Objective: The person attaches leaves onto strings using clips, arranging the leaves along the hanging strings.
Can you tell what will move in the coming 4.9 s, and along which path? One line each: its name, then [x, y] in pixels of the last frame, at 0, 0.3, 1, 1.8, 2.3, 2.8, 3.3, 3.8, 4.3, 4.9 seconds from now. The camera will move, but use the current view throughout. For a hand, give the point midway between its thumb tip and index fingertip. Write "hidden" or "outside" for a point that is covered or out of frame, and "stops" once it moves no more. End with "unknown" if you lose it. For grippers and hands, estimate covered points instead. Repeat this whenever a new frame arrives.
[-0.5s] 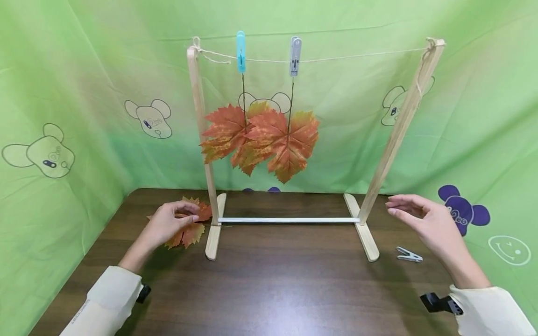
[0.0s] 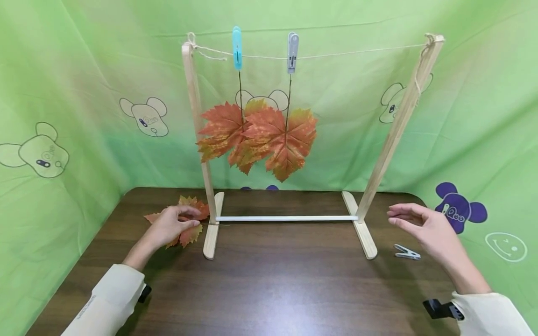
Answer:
orange maple leaf: [181, 222] [181, 222] [181, 222] [181, 222] [182, 216] [180, 217] [177, 221] [176, 221] [173, 229] [172, 241]
gray clothespin: [407, 253] [407, 253] [407, 253] [407, 253] [402, 247] [403, 247] [402, 247] [401, 246] [398, 244] [391, 237]
left hand: [214, 218] [215, 220] [220, 221] [222, 221] [221, 220] [217, 223] [217, 225] [216, 227] [215, 228] [217, 231]
right hand: [402, 215] [403, 220] [404, 231] [410, 241] [411, 246] [411, 248] [410, 248] [410, 249] [408, 246] [401, 239]

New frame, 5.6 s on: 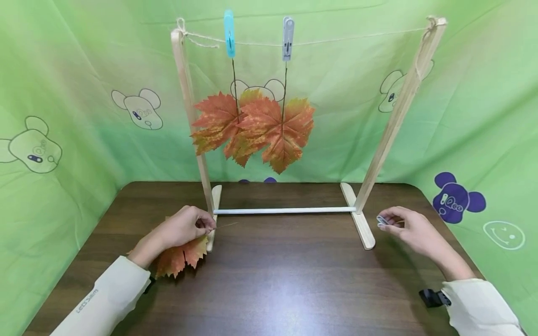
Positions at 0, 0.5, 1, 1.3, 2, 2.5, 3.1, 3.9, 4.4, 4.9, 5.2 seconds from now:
orange maple leaf: [176, 252] [191, 254] [212, 253] [226, 249] [266, 240] [288, 229] [310, 215] [331, 192] [340, 176] [347, 160] [348, 153]
gray clothespin: [383, 221] [377, 214] [370, 205] [366, 196] [367, 172] [368, 153] [367, 141] [374, 106] [375, 82] [380, 55] [381, 44]
left hand: [225, 230] [239, 231] [259, 226] [274, 224] [310, 204] [324, 187] [341, 175] [358, 147] [367, 131] [375, 120] [375, 112]
right hand: [394, 223] [390, 216] [383, 208] [379, 199] [380, 172] [381, 153] [381, 139] [387, 102] [391, 73] [397, 44] [400, 32]

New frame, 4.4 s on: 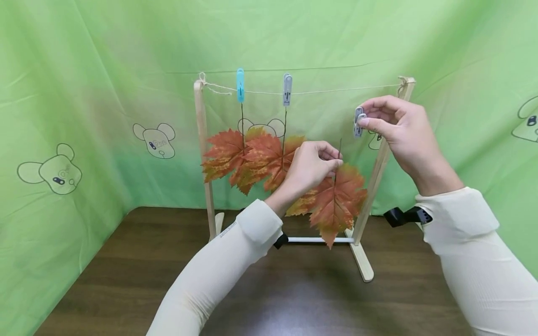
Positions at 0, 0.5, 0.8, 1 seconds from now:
orange maple leaf: [332, 201] [338, 187] [339, 181] [340, 178]
gray clothespin: [359, 122] [361, 103] [361, 94] [361, 90]
left hand: [356, 162] [362, 153] [362, 146] [362, 144]
right hand: [371, 116] [374, 95] [376, 86] [377, 80]

